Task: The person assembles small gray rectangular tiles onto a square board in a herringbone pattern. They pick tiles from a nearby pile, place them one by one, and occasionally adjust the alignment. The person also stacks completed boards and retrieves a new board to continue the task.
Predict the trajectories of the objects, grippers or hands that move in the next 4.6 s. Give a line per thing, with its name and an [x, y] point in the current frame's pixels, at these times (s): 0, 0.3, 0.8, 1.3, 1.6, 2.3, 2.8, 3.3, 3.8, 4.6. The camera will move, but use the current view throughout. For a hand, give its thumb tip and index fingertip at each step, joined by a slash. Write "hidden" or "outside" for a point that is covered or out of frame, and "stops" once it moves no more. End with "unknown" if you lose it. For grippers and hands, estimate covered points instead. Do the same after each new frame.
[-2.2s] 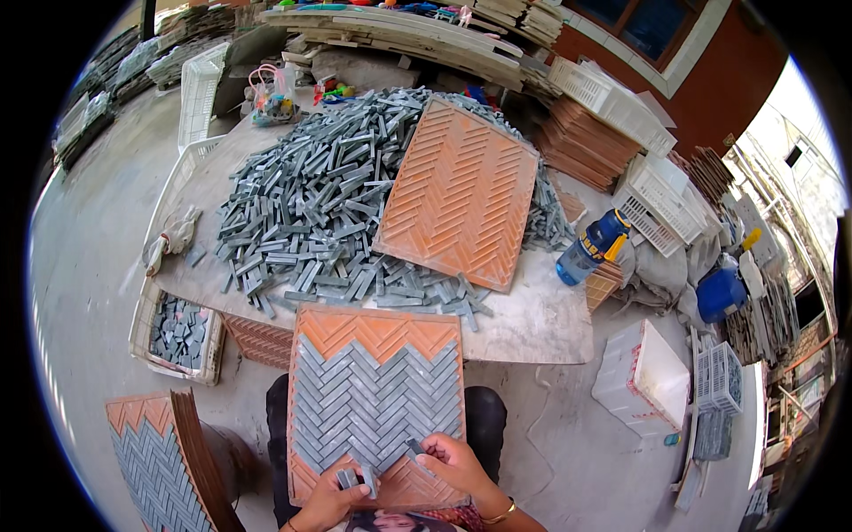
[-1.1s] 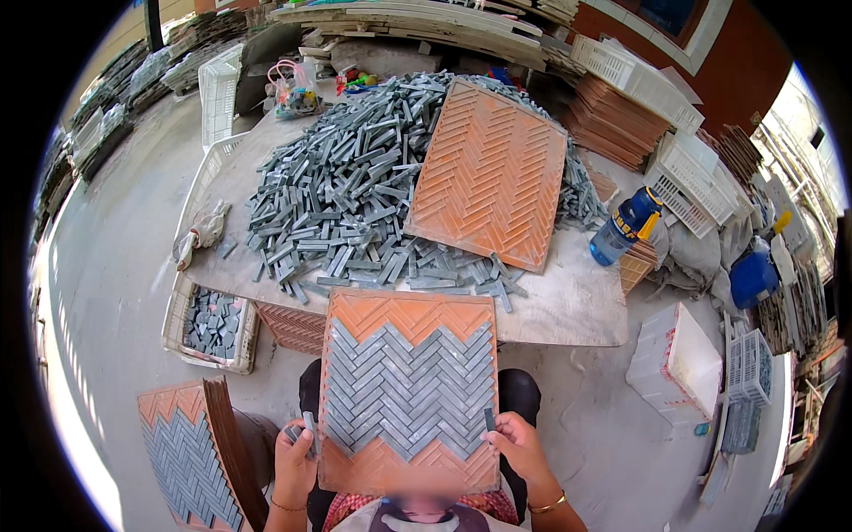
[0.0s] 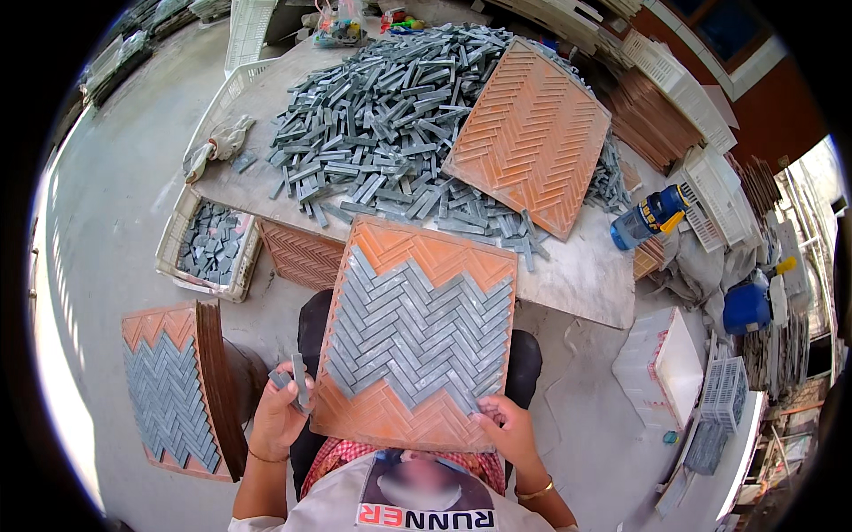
small handful of gray tiles: [293, 379] [296, 381] [340, 397] [408, 410] [418, 409] [401, 409] [412, 410] [407, 391] [395, 390] [395, 397]
gray rectangular tile: [487, 414] [482, 419] [458, 416] hidden hidden hidden hidden hidden hidden hidden
gray rectangular tile: hidden hidden hidden [434, 411] [468, 413] [504, 396] [458, 407] hidden hidden hidden
gray rectangular tile: hidden hidden hidden hidden hidden hidden [424, 420] [484, 419] [486, 415] [470, 427]
left hand: [293, 384]/[294, 368] [296, 386]/[298, 370] [345, 404]/[343, 385] [423, 421]/[425, 406] [439, 421]/[441, 404] [413, 418]/[419, 399] [422, 420]/[431, 403] [434, 405]/[436, 386] [419, 402]/[422, 392] [420, 410]/[419, 398]
right hand: [475, 418]/[480, 404] [476, 426]/[486, 412] [459, 427]/[466, 415] [454, 421]/[459, 408] [469, 413]/[469, 404] [493, 399]/[494, 395] [471, 414]/[485, 407] [486, 425]/[480, 416] [475, 424]/[494, 402] [462, 433]/[481, 415]

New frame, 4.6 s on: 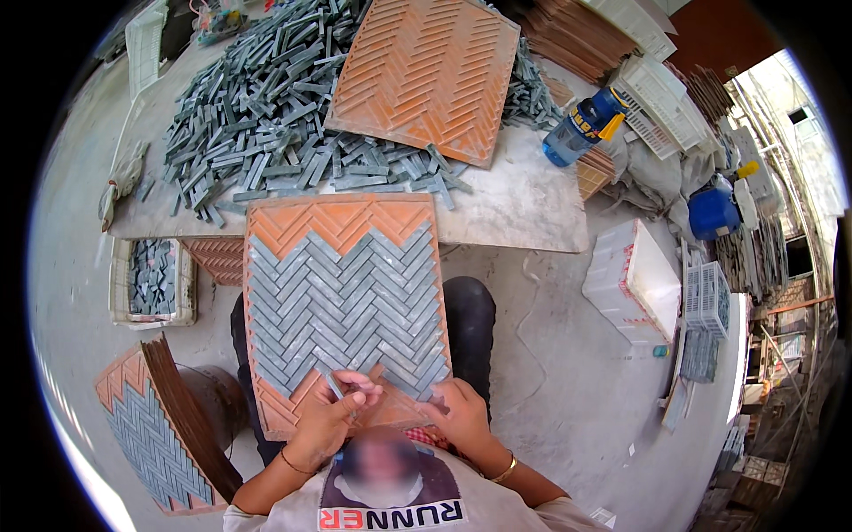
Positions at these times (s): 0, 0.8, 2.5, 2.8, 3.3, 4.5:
small handful of gray tiles: [334, 387] [401, 397] [438, 400] [450, 396] [433, 394] hidden
left hand: [363, 395]/[360, 381] [392, 388]/[426, 371] [294, 399]/[303, 382] [293, 397]/[301, 381] [311, 382]/[317, 366] [364, 326]/[377, 319]
right hand: [423, 404]/[436, 382] [400, 415]/[407, 395] [453, 386]/[454, 389] [446, 385]/[453, 383] [437, 377]/[450, 364] [369, 183]/[380, 167]

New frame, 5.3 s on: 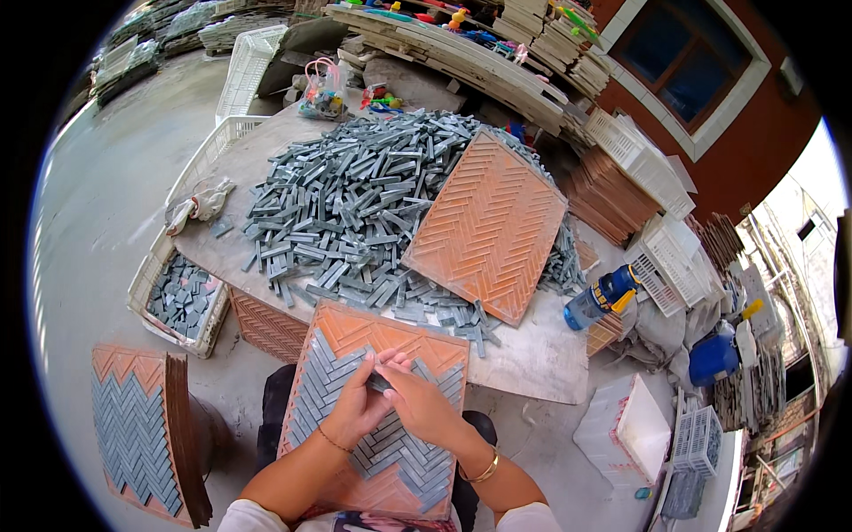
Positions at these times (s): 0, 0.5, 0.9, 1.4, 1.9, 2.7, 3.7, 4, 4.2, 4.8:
handful of gray tiles: [379, 380] [370, 418] [375, 426] [397, 428] [372, 456] [234, 443] [325, 476] [336, 475] [337, 476] [348, 474]
gray rectangular tile: hidden hidden [481, 342] [414, 411] [399, 448] [384, 493] hidden hidden hidden hidden
left hand: [366, 353]/[392, 351] [359, 378]/[382, 388] [372, 396]/[388, 396] [403, 414]/[411, 400] [377, 441]/[389, 427] [237, 438]/[239, 410] [333, 469]/[332, 446] [346, 473]/[343, 456] [355, 476]/[352, 462] [328, 450]/[368, 455]
right hand: [394, 381]/[391, 359] [475, 344]/[490, 329] [478, 347]/[487, 337] [418, 419]/[422, 411] [408, 462]/[411, 451] [395, 497]/[390, 485] [396, 499]/[389, 487] [387, 503]/[380, 489] [378, 496]/[375, 473] [360, 490]/[360, 468]

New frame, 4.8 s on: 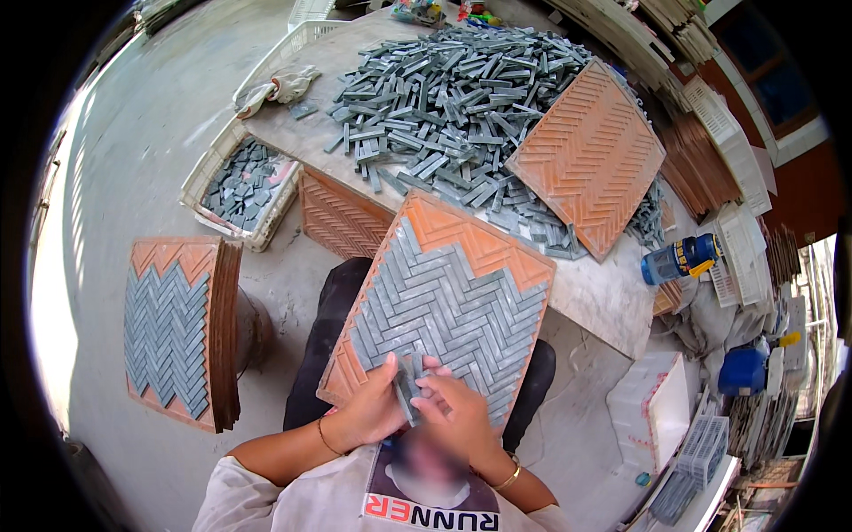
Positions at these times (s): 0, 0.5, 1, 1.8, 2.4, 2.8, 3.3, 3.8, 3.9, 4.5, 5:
handful of gray tiles: [407, 384] [411, 391] [387, 381] [393, 387] [395, 394] [406, 387] [399, 375] [374, 363] [375, 364] [398, 382] [404, 383]
gray rectangular tile: hidden [448, 394] [489, 393] [463, 417] hidden hidden hidden hidden hidden hidden hidden
gray rectangular tile: hidden hidden hidden hidden [427, 390] [440, 412] stops
gray rectangular tile: hidden hidden hidden hidden hidden [433, 376] [461, 390] [443, 392] [440, 392] hidden hidden
gray rectangular tile: hidden hidden hidden hidden hidden hidden hidden hidden hidden [430, 381] [457, 386]
left hand: [393, 354]/[434, 365] [424, 383]/[434, 372] [399, 366]/[401, 367] [404, 379]/[410, 373] [413, 384]/[424, 377] [400, 358]/[434, 362] [393, 357]/[411, 347] [385, 359]/[388, 342] [387, 359]/[389, 342] [415, 376]/[415, 364] [393, 348]/[431, 352]
right hand: [415, 404]/[422, 378] [475, 397]/[453, 391] [486, 404]/[484, 395] [460, 426]/[467, 418] [431, 407]/[439, 384] [432, 411]/[442, 393] [471, 398]/[475, 387] [447, 396]/[455, 387] [447, 398]/[455, 386] [432, 400]/[441, 379] [452, 394]/[455, 379]

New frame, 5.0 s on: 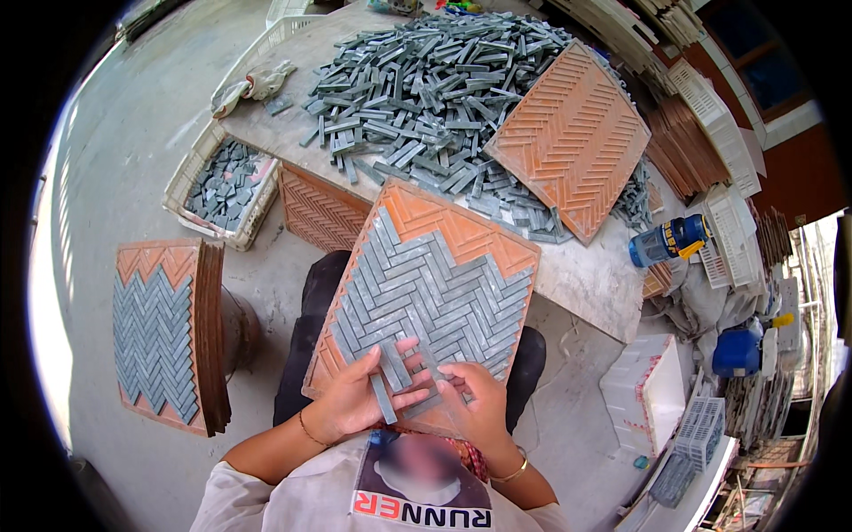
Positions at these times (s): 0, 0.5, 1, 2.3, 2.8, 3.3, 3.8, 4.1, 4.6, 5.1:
handful of gray tiles: [390, 376] [400, 384] [358, 358] [357, 362] [359, 363] [388, 384] [325, 351] [308, 343] [305, 333] [327, 341]
gray rectangular tile: [445, 378] [442, 373] [465, 365] [434, 393] [448, 381] hidden hidden hidden hidden hidden
gray rectangular tile: hidden hidden hidden hidden hidden [409, 372] [429, 364] [414, 392] [375, 395] [365, 389]
left hand: [376, 341]/[417, 343] [382, 344]/[427, 350] [330, 319]/[376, 315] [332, 326]/[377, 324] [334, 326]/[378, 325] [372, 345]/[417, 349] [296, 311]/[341, 307] [288, 321]/[311, 304] [299, 334]/[304, 298] [320, 352]/[327, 309]
right hand: [439, 386]/[442, 370] [429, 387]/[433, 370] [462, 385]/[469, 378] [453, 397]/[454, 390] [439, 383]/[449, 375] [408, 381]/[415, 361] [432, 374]/[423, 367] [411, 393]/[418, 376] [392, 410]/[388, 390] [379, 397]/[370, 377]

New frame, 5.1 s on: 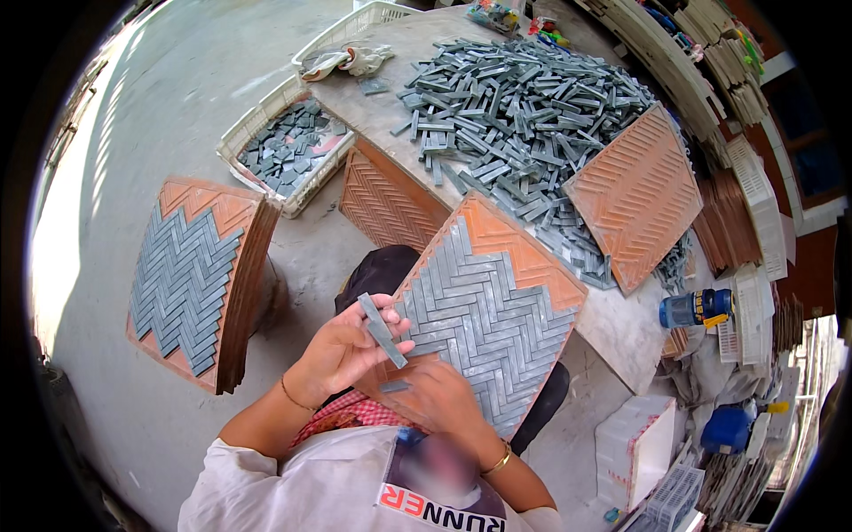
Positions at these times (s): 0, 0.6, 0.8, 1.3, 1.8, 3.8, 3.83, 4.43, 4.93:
handful of gray tiles: [381, 331] [385, 320] [372, 311] [380, 317] [413, 343] hidden hidden hidden hidden
gray rectangular tile: [390, 348] [444, 364] [442, 377] [428, 384] [432, 394] hidden hidden hidden hidden
left hand: [373, 341]/[388, 300] [385, 328]/[400, 304] [372, 317]/[387, 294] [378, 323]/[391, 301] [389, 312]/[435, 323] [402, 352]/[411, 341] [403, 355]/[410, 343] [396, 345]/[402, 338] [404, 340]/[412, 334]
right hand: [410, 395]/[408, 374] [453, 378]/[456, 362] [456, 387]/[456, 376] [434, 403]/[436, 377] [436, 384]/[444, 358] [437, 369]/[441, 349] [440, 365]/[444, 346] [506, 215]/[534, 198] [514, 211]/[541, 188]

